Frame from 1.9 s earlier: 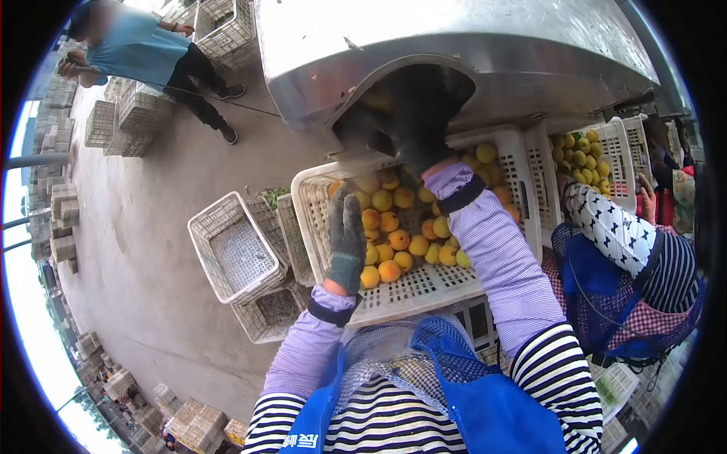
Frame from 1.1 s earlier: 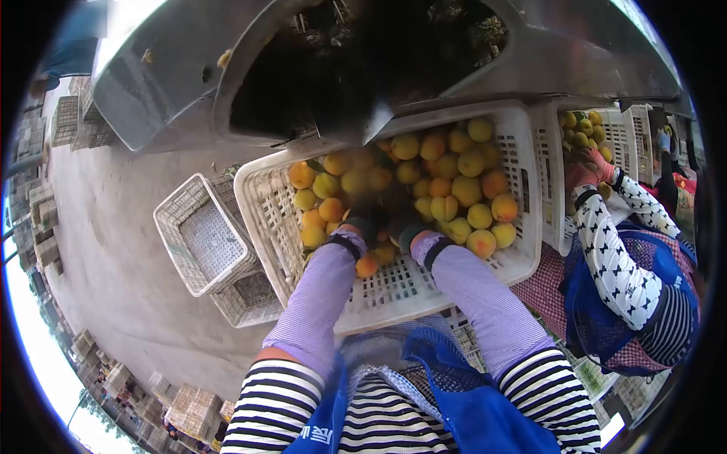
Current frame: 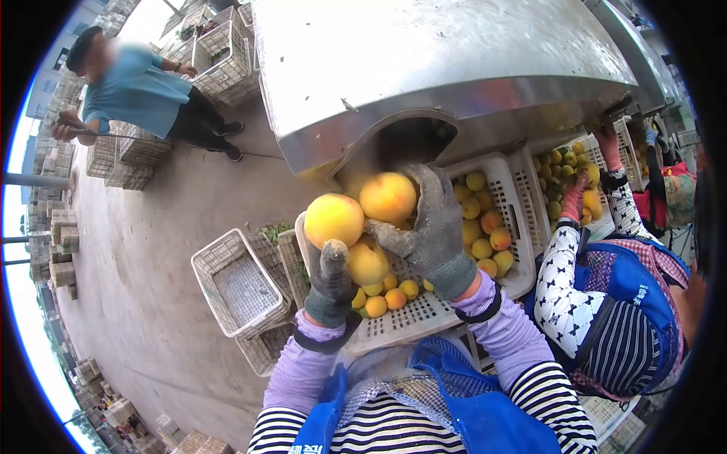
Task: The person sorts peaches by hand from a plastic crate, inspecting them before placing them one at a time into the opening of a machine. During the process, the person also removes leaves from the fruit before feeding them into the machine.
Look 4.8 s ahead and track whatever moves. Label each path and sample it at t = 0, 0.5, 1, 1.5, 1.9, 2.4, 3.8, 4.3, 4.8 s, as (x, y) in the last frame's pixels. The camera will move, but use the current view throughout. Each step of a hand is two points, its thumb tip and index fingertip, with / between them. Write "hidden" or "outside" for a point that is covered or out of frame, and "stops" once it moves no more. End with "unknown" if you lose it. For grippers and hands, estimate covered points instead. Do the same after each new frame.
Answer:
golden yellow peach: (334, 220) (353, 258) (382, 248) hidden hidden hidden hidden hidden hidden
yellow peach: (367, 262) (363, 302) (387, 307) (377, 297) (365, 273) (372, 191) hidden hidden hidden
yellow peach with red seam: hidden hidden hidden hidden hidden hidden (395, 297) (388, 299) (376, 196)
pale yellow peach: hidden hidden hidden hidden hidden hidden (359, 286) (361, 278) (353, 263)
orange-yellow peach: hidden hidden hidden hidden hidden hidden (366, 325) (363, 321) (361, 301)
left hand: (335, 243)/(345, 207) (357, 280)/(351, 242) (390, 280)/(369, 230) (372, 269)/(356, 236) (343, 263)/(343, 227) (347, 282)/(337, 256) (342, 296)/(366, 280) (358, 297)/(378, 272) (357, 283)/(359, 258)
right hand: (371, 224)/(405, 166) (362, 185)/(381, 153) (370, 273)/(392, 218) (359, 183)/(380, 159) (357, 304)/(374, 249) (366, 208)/(384, 176) (388, 315)/(399, 268) (372, 333)/(395, 269) (364, 209)/(390, 175)

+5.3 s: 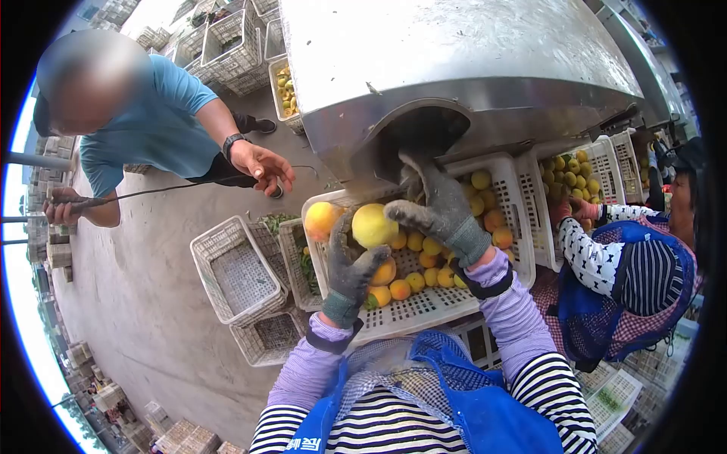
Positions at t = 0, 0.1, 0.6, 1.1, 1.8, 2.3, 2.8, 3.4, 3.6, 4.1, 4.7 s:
pale yellow peach: (375, 225) (380, 229) (405, 216) (389, 144) hidden hidden hidden hidden hidden hidden hidden
orange-yellow peach: (382, 271) (377, 266) (401, 269) (384, 256) (400, 211) hidden hidden hidden hidden hidden hidden
orange peach: hidden hidden hidden hidden hidden (413, 254) (403, 259) (416, 207) (406, 168) hidden hidden
left hand: (383, 246)/(361, 211) (397, 253)/(362, 215) (413, 245)/(379, 198) (383, 230)/(363, 202) (390, 206)/(392, 194) (349, 237)/(359, 226) (358, 267)/(359, 258) (364, 231)/(395, 208) (363, 229)/(380, 211) (362, 240)/(379, 229) (397, 244)/(380, 224)
right hand: (383, 208)/(406, 155) (385, 256)/(402, 198) (389, 244)/(413, 196) (379, 153)/(400, 128) (397, 238)/(420, 189) (384, 135)/(397, 111) (400, 257)/(401, 251) (394, 231)/(432, 178) (396, 185)/(423, 148) (382, 139)/(402, 114) (405, 227)/(407, 213)

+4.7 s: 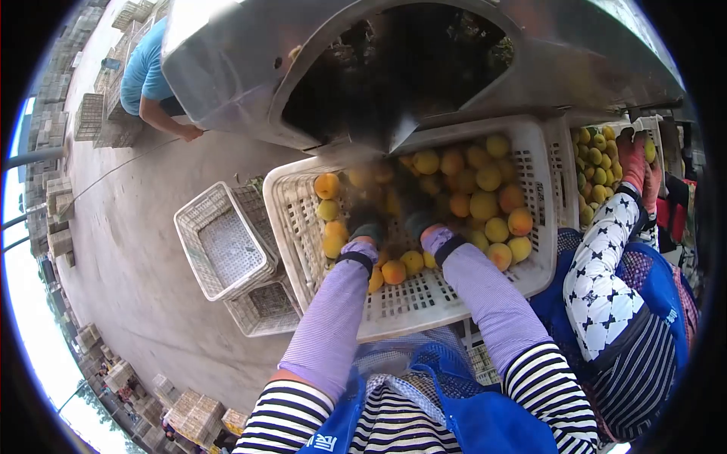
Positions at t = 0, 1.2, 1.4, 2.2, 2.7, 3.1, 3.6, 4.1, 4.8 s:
yellow peach: hidden (369, 121) (370, 104) hidden hidden hidden hidden hidden hidden
yellow peach: hidden (329, 254) (333, 257) (386, 180) hidden hidden hidden hidden hidden
pale yellow peach: hidden (344, 306) (343, 309) (365, 289) (345, 261) (382, 245) (377, 256) (377, 105) hidden
large golden peach with blush: (327, 185) (327, 185) (327, 185) (327, 185) (327, 185) (327, 185) (327, 185) (327, 185) (343, 184)
left hand: (385, 216)/(365, 191) (337, 283)/(325, 230) (342, 286)/(322, 230) (329, 217)/(366, 193) (305, 220)/(333, 198) (315, 236)/(376, 209) (355, 251)/(378, 214) (335, 223)/(348, 209) (358, 187)/(330, 180)
right hand: (395, 196)/(398, 178) (355, 146)/(399, 106) (356, 120)/(388, 86) (372, 221)/(414, 142) (350, 96)/(390, 55) (363, 287)/(390, 210) (392, 304)/(407, 206) (359, 121)/(396, 87) (384, 188)/(383, 165)

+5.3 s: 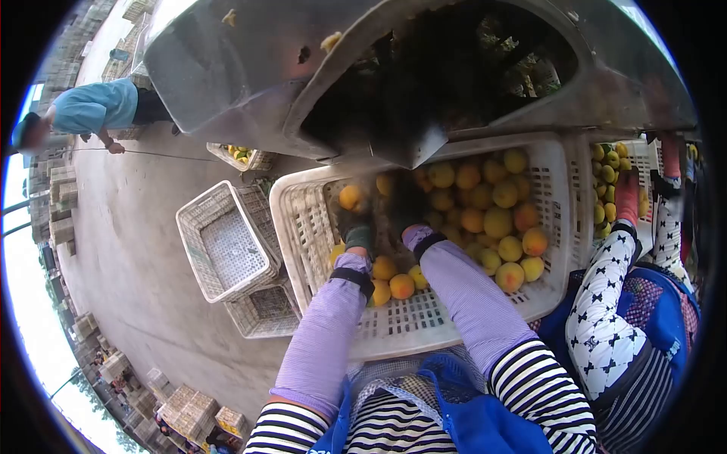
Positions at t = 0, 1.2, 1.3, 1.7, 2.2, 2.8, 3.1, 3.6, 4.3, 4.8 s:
reddish blemished peach: hidden (328, 271) (331, 326) (347, 321) (351, 375) (391, 301) (401, 184) hidden hidden hidden
large golden peach with blush: (352, 197) (274, 331) (276, 338) (307, 353) (300, 342) (293, 327) (301, 282) (315, 289) (377, 313) (356, 328)
small yellow peach: hidden (295, 359) (299, 368) (323, 383) (316, 378) (318, 375) (323, 336) (314, 347) (343, 358) (329, 380)
left hand: (368, 197)/(340, 194) (258, 344)/(289, 315) (252, 353)/(302, 314) (272, 377)/(341, 332) (255, 365)/(319, 313) (257, 378)/(309, 280) (261, 324)/(311, 256) (282, 329)/(317, 263) (351, 332)/(341, 258) (329, 372)/(351, 268)
right hand: (383, 197)/(394, 176) (321, 273)/(320, 256) (319, 326)/(316, 290) (356, 353)/(355, 291) (379, 394)/(349, 332) (351, 344)/(443, 250) (381, 211)/(437, 160) (372, 129)/(421, 75) (369, 333)/(423, 303) (363, 384)/(407, 265)

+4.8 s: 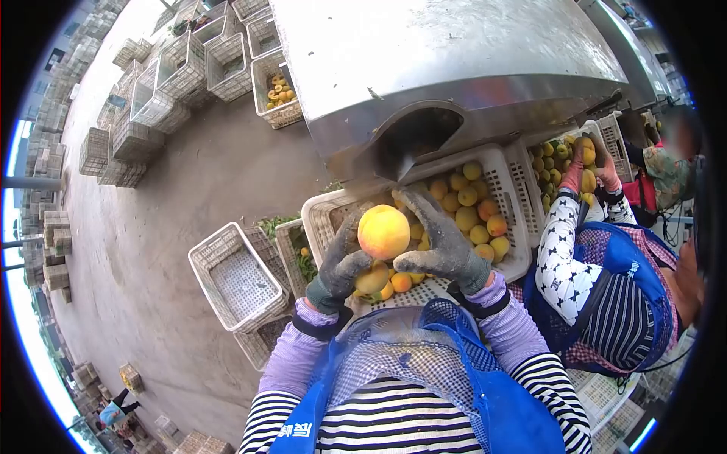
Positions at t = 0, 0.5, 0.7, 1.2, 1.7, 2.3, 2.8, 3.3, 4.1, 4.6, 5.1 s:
large golden peach with blush: (384, 232) (400, 226) (404, 190) (385, 150) hidden hidden hidden hidden hidden hidden hidden
small yellow peach: (371, 278) (381, 275) (374, 255) (368, 262) (368, 233) (382, 158) hidden hidden hidden hidden hidden
yellow peach: hidden hidden hidden hidden hidden hidden hidden hidden (387, 258) (418, 250) (398, 153)
creased orange-red peach: hidden hidden hidden hidden hidden hidden hidden hidden (347, 271) (378, 260) (377, 247)
greenish-yellow peach: hidden hidden hidden hidden hidden hidden hidden hidden (361, 298) (392, 297) (389, 286)
left hand: (373, 256)/(375, 209) (381, 245)/(375, 201) (367, 224)/(367, 203) (361, 235)/(365, 217) (343, 223)/(344, 197) (335, 219)/(347, 205) (350, 250)/(340, 238) (394, 257)/(376, 242) (334, 272)/(350, 264) (353, 262)/(388, 248) (360, 254)/(382, 244)
right hand: (393, 262)/(403, 190) (402, 254)/(398, 191) (386, 211)/(417, 169) (367, 159)/(395, 136) (360, 259)/(369, 206) (377, 169)/(393, 147) (369, 209)/(369, 182) (464, 216)/(451, 213) (384, 272)/(387, 255) (410, 274)/(426, 228) (388, 163)/(409, 141)

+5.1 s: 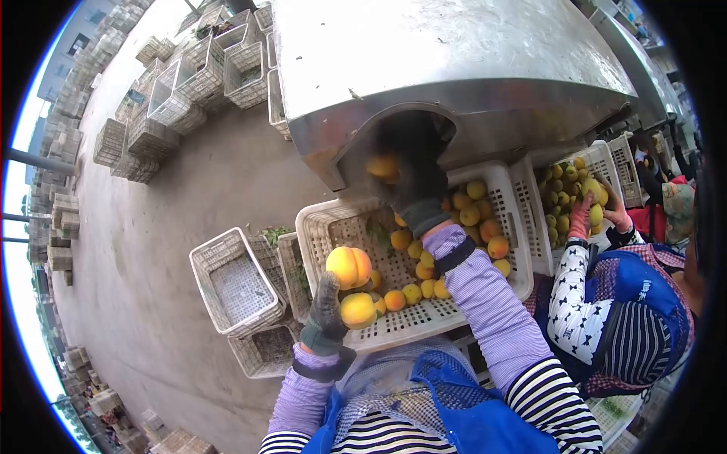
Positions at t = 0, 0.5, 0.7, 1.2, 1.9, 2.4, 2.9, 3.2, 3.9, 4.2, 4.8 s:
creased orange-red peach: (349, 268) (353, 255) (369, 246) (372, 172) hidden hidden hidden hidden hidden hidden hidden
greenish-yellow peach: (358, 310) (354, 307) (371, 309) (358, 288) (368, 238) (381, 192) hidden hidden hidden hidden hidden
orange peach: hidden hidden hidden hidden hidden hidden hidden hidden (383, 240) (380, 170) hidden
orange peach with leaf: hidden hidden hidden hidden hidden hidden hidden hidden (362, 275) (350, 254) (367, 230)
left hand: (326, 275)/(357, 265) (329, 268)/(362, 249) (341, 257)/(379, 243) (325, 233)/(361, 219) (351, 227)/(361, 206) (325, 219)/(350, 209) (370, 272)/(358, 261) (383, 275)/(373, 266) (359, 245)/(360, 224) (336, 228)/(341, 209) (341, 223)/(359, 210)
right hand: (371, 177)/(395, 154) (366, 260)/(388, 196) (361, 279)/(387, 222) (371, 179)/(384, 155) (356, 264)/(376, 215) (372, 207)/(397, 177) (380, 211)/(390, 200) (391, 297)/(390, 287) (374, 264)/(394, 210) (372, 185)/(395, 160) (359, 252)/(378, 196)

